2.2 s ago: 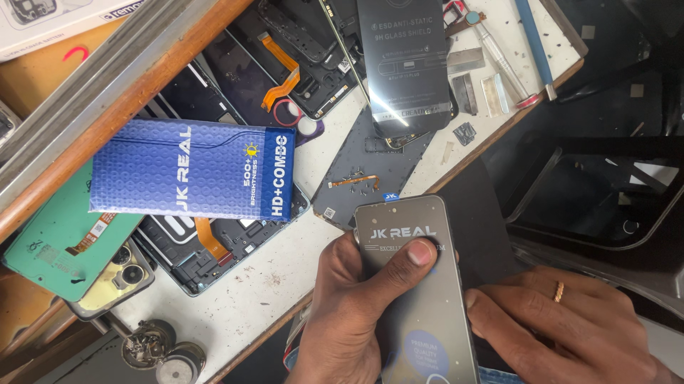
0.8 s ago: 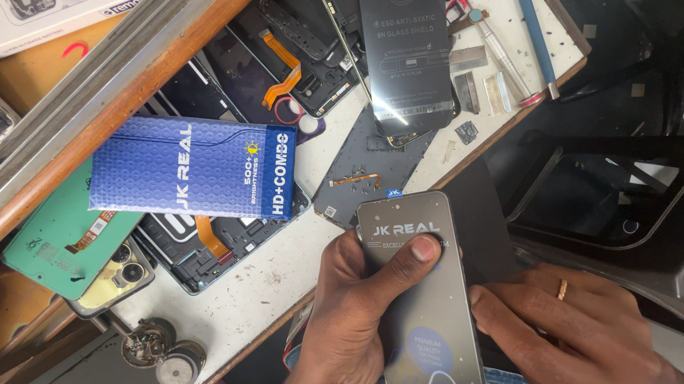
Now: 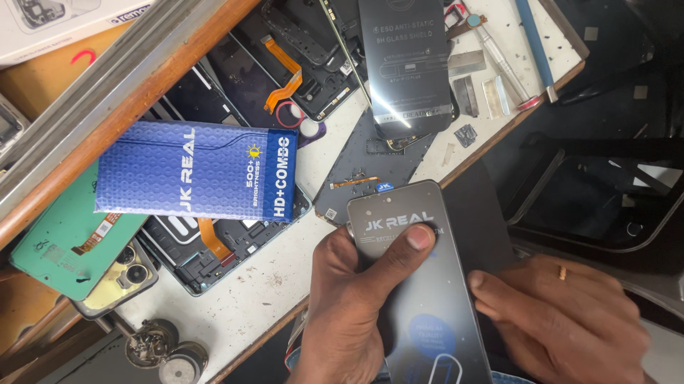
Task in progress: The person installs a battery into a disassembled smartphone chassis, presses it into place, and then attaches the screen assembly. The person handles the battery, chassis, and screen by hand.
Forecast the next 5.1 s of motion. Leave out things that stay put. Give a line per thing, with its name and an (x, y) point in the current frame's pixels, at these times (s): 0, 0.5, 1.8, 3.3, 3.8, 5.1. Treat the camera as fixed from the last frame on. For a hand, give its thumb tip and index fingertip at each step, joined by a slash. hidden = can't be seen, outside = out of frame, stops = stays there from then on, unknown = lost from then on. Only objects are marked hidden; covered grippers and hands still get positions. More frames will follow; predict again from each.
smartphone with JK REAL screen film: (420, 293) (387, 256) (402, 220) (415, 226) stops
left hand: (426, 229)/(422, 217) (392, 210)/(389, 210) (336, 156)/(388, 178) (352, 155)/(405, 171) (349, 161)/(397, 178) (345, 162)/(396, 178)
right hand: (473, 292)/(471, 271) (494, 285)/(404, 273) (495, 209)/(423, 231) (508, 225)/(432, 229) (494, 228)/(421, 229) (498, 228)/(415, 230)

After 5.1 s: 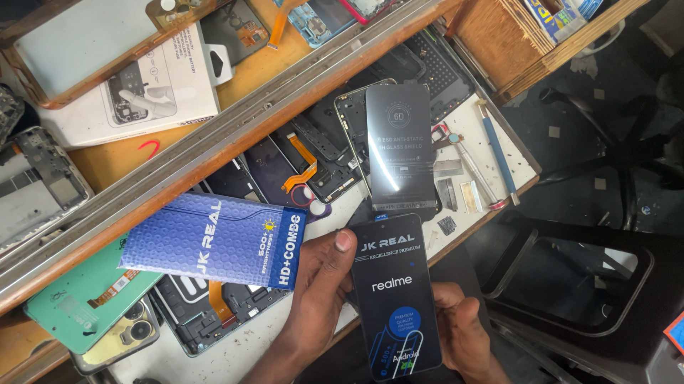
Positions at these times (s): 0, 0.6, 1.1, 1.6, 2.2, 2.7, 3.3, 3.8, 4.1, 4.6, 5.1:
smartphone with JK REAL screen film: (395, 298) (394, 297) (393, 298) (394, 298) (393, 299) (393, 298) (381, 297) (367, 302) stops
left hand: (342, 234)/(385, 250) (338, 236)/(384, 251) (338, 237)/(383, 253) (340, 237)/(382, 255) (340, 236)/(383, 254) (338, 235)/(385, 248) (391, 256)/(390, 238) (375, 252)/(378, 242) (382, 261)/(381, 246) (387, 261)/(386, 248) (382, 256)/(387, 246)
right hand: (477, 304)/(400, 299) (474, 301)/(401, 298) (474, 301)/(401, 297) (473, 300)/(397, 299) (474, 298)/(396, 296) (471, 293)/(404, 296) (446, 309)/(387, 312) (422, 314)/(375, 305) (423, 318)/(375, 297) (417, 313)/(376, 307) (427, 311)/(386, 306)

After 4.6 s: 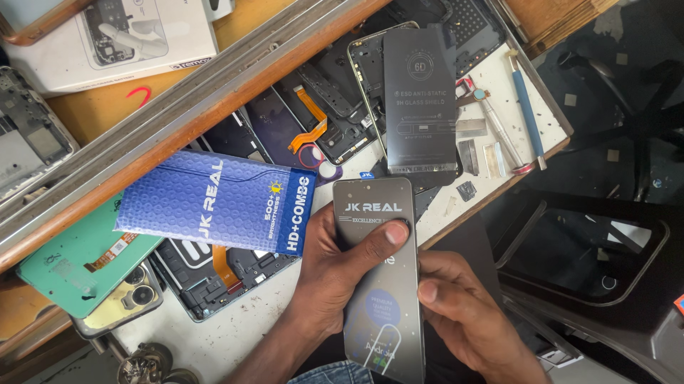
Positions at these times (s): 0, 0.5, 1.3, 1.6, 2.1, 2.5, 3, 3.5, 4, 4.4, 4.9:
smartphone with JK REAL screen film: (379, 276) (382, 274) (387, 277) (395, 295) (416, 331) (417, 350) (414, 381) (419, 381) (418, 371) stops
left hand: (401, 229)/(398, 216) (397, 224)/(400, 214) (414, 235)/(408, 222) (417, 242)/(417, 231) (424, 276)/(441, 262) (449, 311)/(448, 266) (480, 329)/(430, 269) (478, 337)/(441, 272) (465, 314)/(438, 267) (465, 321)/(436, 262) (468, 317)/(432, 268)
right hand: (428, 283)/(385, 276) (439, 281)/(395, 275) (442, 290)/(421, 287) (460, 313)/(440, 310) (486, 382)/(484, 343) (509, 383)/(497, 355) outside/(507, 365) outside/(515, 364) outside/(524, 355) outside/(503, 349) (490, 377)/(495, 348)

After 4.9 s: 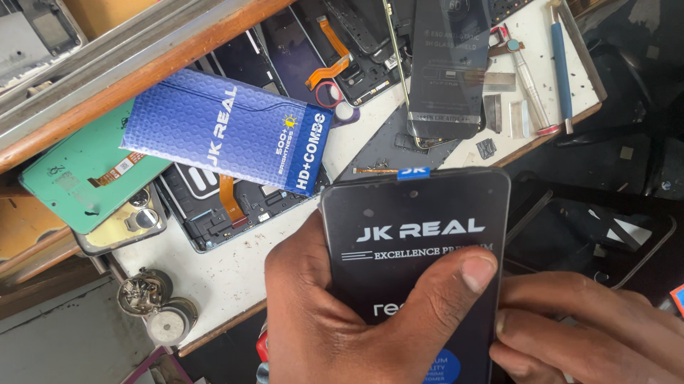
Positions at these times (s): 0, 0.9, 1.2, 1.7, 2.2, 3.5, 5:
smartphone with JK REAL screen film: (415, 321) (410, 316) (409, 313) (422, 305) (441, 306) (458, 336) (442, 327)
left hand: (481, 258)/(447, 213) (474, 252)/(442, 205) (471, 252)/(448, 212) (453, 237)/(455, 227) (471, 237)/(474, 231) (491, 259)/(495, 249) (471, 248)/(474, 249)
right hand: (483, 334)/(492, 307) (496, 339)/(498, 308) (491, 335)/(496, 303) (491, 346)/(481, 316) (531, 338)/(506, 311) (530, 375)/(520, 344) (570, 371)/(575, 343)

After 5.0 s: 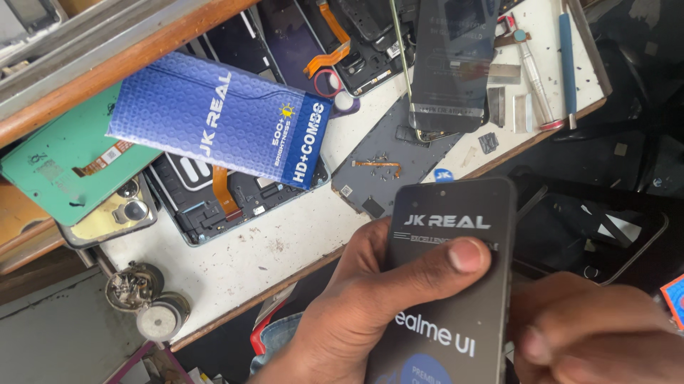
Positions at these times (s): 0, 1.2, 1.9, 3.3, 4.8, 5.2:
smartphone with JK REAL screen film: (440, 325) (428, 320) (424, 320) (418, 298) (383, 237) (397, 232)
left hand: (473, 246)/(475, 246) (470, 233)/(459, 223) (469, 234)/(453, 222) (440, 223)/(453, 228) (413, 194)/(409, 183) (431, 184)/(424, 169)
right hand: (570, 372)/(575, 343) (582, 333)/(527, 319) (524, 326)/(481, 323) (564, 307)/(520, 283) (437, 247)/(418, 239) (449, 241)/(415, 223)

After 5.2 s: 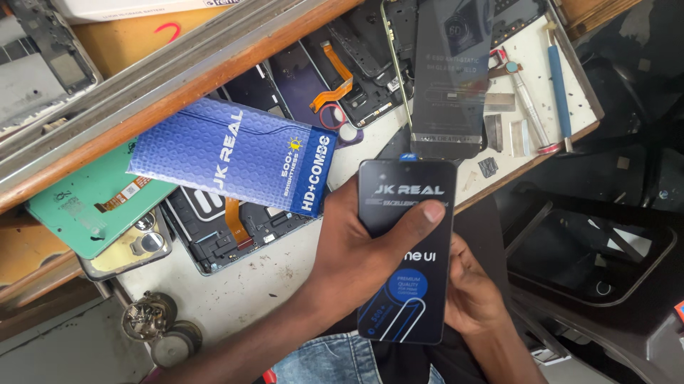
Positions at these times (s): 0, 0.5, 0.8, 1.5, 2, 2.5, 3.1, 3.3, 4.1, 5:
smartphone with JK REAL screen film: (404, 254) (408, 251) (422, 256) (409, 253) (430, 262) (428, 330) (416, 329) (438, 322) (439, 241) (396, 214)
small round metal lid: (171, 350) (171, 350) (171, 350) (171, 350) (171, 350) (171, 350) (191, 327) (187, 316) (180, 301) (180, 301)
left hand: (435, 207)/(427, 192) (432, 192)/(430, 182) (444, 201)/(443, 192) (407, 184)/(426, 187) (437, 190)/(451, 200) (374, 242)/(409, 226) (359, 272)/(386, 260) (386, 272)/(413, 263) (443, 141)/(465, 150) (403, 141)/(424, 157)
right hand: (456, 262)/(421, 244) (462, 256)/(426, 242) (473, 248)/(435, 234) (477, 238)/(429, 242) (494, 236)/(441, 230) (474, 248)/(439, 238) (213, 332)/(222, 285) (210, 329)/(225, 279) (342, 321)/(334, 299) (480, 244)/(428, 251)

